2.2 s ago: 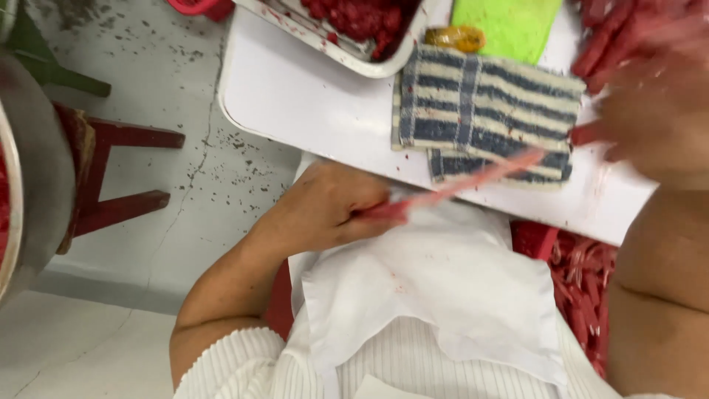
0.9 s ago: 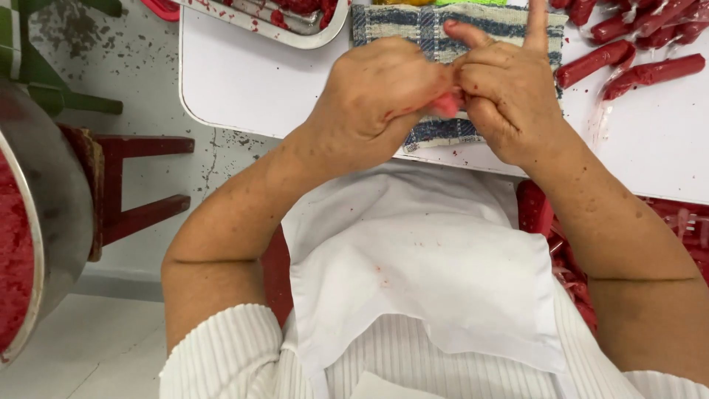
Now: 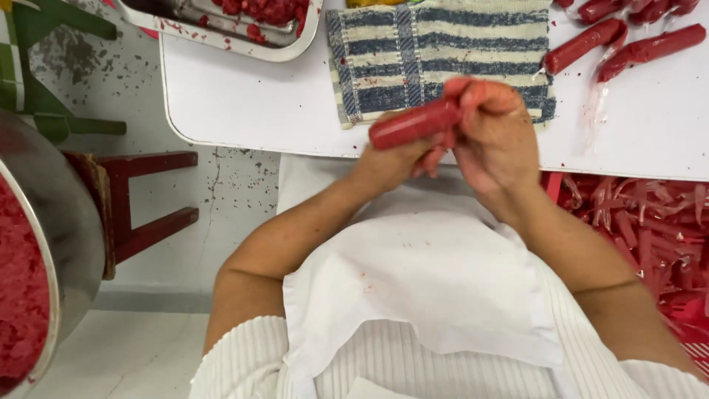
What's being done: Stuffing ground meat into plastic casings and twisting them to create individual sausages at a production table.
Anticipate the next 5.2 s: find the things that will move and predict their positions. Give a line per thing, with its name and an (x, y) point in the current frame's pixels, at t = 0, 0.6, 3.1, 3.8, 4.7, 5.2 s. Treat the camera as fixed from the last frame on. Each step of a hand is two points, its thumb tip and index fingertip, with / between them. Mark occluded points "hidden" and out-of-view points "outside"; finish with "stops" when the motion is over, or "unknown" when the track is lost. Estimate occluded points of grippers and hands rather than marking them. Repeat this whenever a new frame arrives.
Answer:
red sausage in clear plastic casing: (414, 123) (436, 109) hidden hidden hidden hidden
red sausage in clear plastic casing: (583, 45) (583, 45) (479, 108) (429, 137) (311, 210) (391, 139)
left hand: (447, 135)/(448, 142) (439, 105)/(432, 118) (514, 88)/(508, 106) (436, 151)/(418, 148) (281, 226)/(296, 218) (374, 130)/(378, 116)
right hand: (464, 109)/(466, 105) (452, 97)/(442, 121) (607, 94)/(596, 88) (453, 115)/(458, 132) (591, 21)/(552, 4) (382, 83)/(386, 110)

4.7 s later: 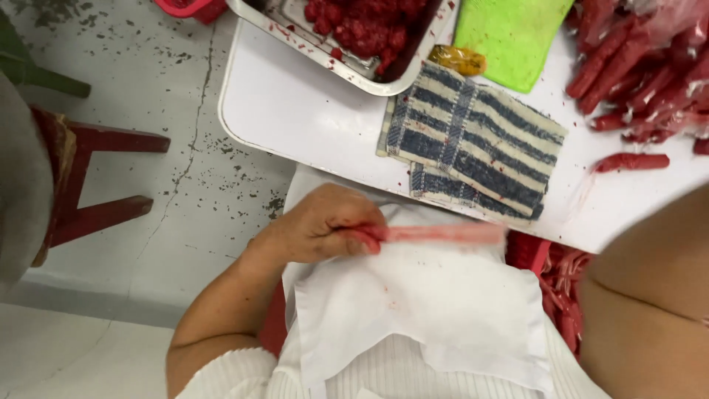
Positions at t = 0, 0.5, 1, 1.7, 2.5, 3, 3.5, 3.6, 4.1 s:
red sausage in clear plastic casing: (363, 234) (459, 184) (529, 181) (494, 164) (531, 149) (503, 181) (529, 173) (533, 177) (556, 145)
left hand: (378, 250)/(381, 243) (473, 177)/(470, 165) (587, 153)/(585, 156) (447, 206)/(450, 213) (529, 184)/(513, 199) (525, 214)/(515, 175) (536, 208)/(535, 161) (559, 184)/(550, 155) (558, 152)/(567, 121)
right hand: (609, 128)/(588, 108) (515, 145)/(499, 165) (530, 176)/(526, 194) (465, 197)/(459, 192) (547, 175)/(535, 162) (515, 185)/(504, 186) (534, 181)/(536, 168) (537, 175)/(535, 168) (551, 138)/(596, 125)

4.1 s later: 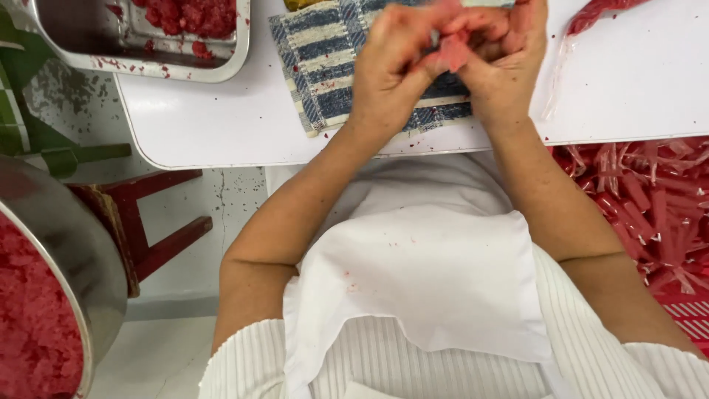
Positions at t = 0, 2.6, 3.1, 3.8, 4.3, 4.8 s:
red sausage in clear plastic casing: (600, 8) (395, 124) (331, 159) (311, 161) (412, 116) (410, 85)
left hand: (453, 56)/(449, 11) (395, 140)/(382, 107) (296, 176)/(292, 190) (306, 132)/(298, 141) (403, 83)/(420, 90) (373, 131)/(389, 147)
right hand: (450, 38)/outside (418, 38)/(402, 92) (356, 130)/(376, 78) (289, 107)/(301, 135) (424, 120)/(406, 126) (377, 135)/(383, 130)

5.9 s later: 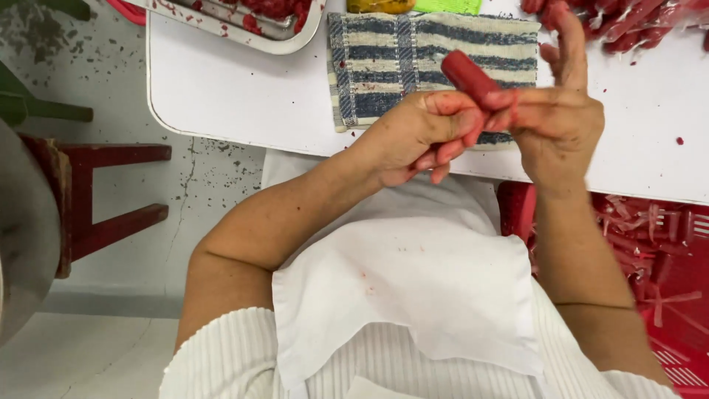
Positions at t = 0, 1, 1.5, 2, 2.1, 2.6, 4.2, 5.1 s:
red sausage in clear plastic casing: (472, 80) (459, 88) (507, 172) hidden hidden hidden hidden hidden
red sausage in clear plastic casing: hidden hidden hidden outside (483, 62) (426, 110) (279, 156) (408, 123)
left hand: (482, 114)/(472, 135) (458, 107)/(452, 53) (536, 121)/(534, 125) outside (526, 37)/(541, 27) (438, 123)/(412, 126) (282, 149)/(303, 169) (408, 117)/(422, 97)
right hand: (498, 104)/(494, 112) (460, 94)/(502, 66) (515, 177)/(491, 174) (557, 132)/(557, 101) (580, 71)/outside (455, 95)/(435, 61) (337, 3)/outside (478, 110)/(474, 126)

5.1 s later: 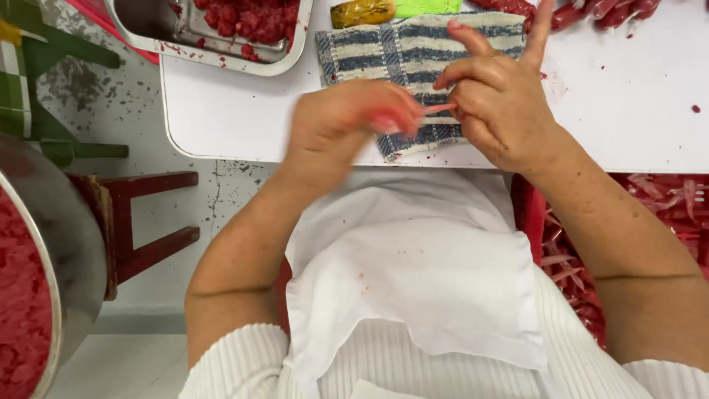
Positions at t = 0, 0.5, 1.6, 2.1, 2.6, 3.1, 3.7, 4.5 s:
red sausage in clear plastic casing: (390, 120) (426, 141) (441, 120) (460, 86) (540, 190) hidden hidden hidden
red sausage in clear plastic casing: (504, 6) hidden hidden hidden hidden outside (464, 96) (400, 117)
left hand: (375, 112)/(395, 93) (397, 161)/(406, 164) (463, 137)/(434, 111) (463, 76)/(468, 70) unknown
right hand: (461, 100)/(460, 116) (447, 172)/(433, 175) (455, 122)/(441, 117) (460, 82)/(469, 59) (548, 200)/(531, 186) (509, 128)/(509, 87) (600, 23)/(573, 36) (408, 97)/(407, 104)

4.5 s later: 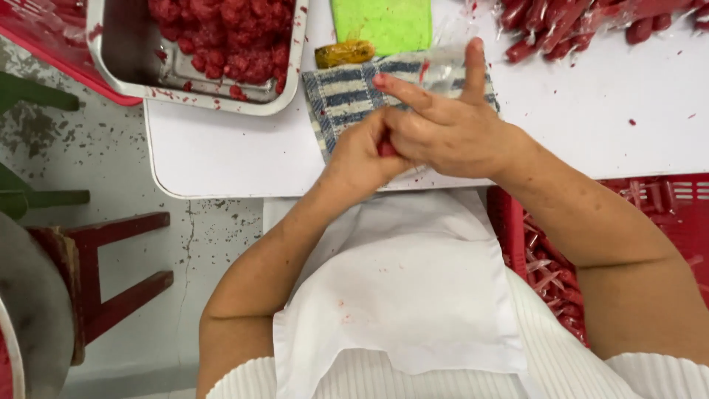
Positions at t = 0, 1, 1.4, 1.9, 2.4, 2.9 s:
red sausage in clear plastic casing: (388, 146) (288, 212) (373, 149) (419, 144) (413, 127) (410, 150)
left hand: (414, 165)/(407, 138) (303, 211)/(310, 220) (371, 165)/(353, 113) (436, 120)/(436, 128) (388, 182)/(390, 192) (435, 157)/(438, 172)

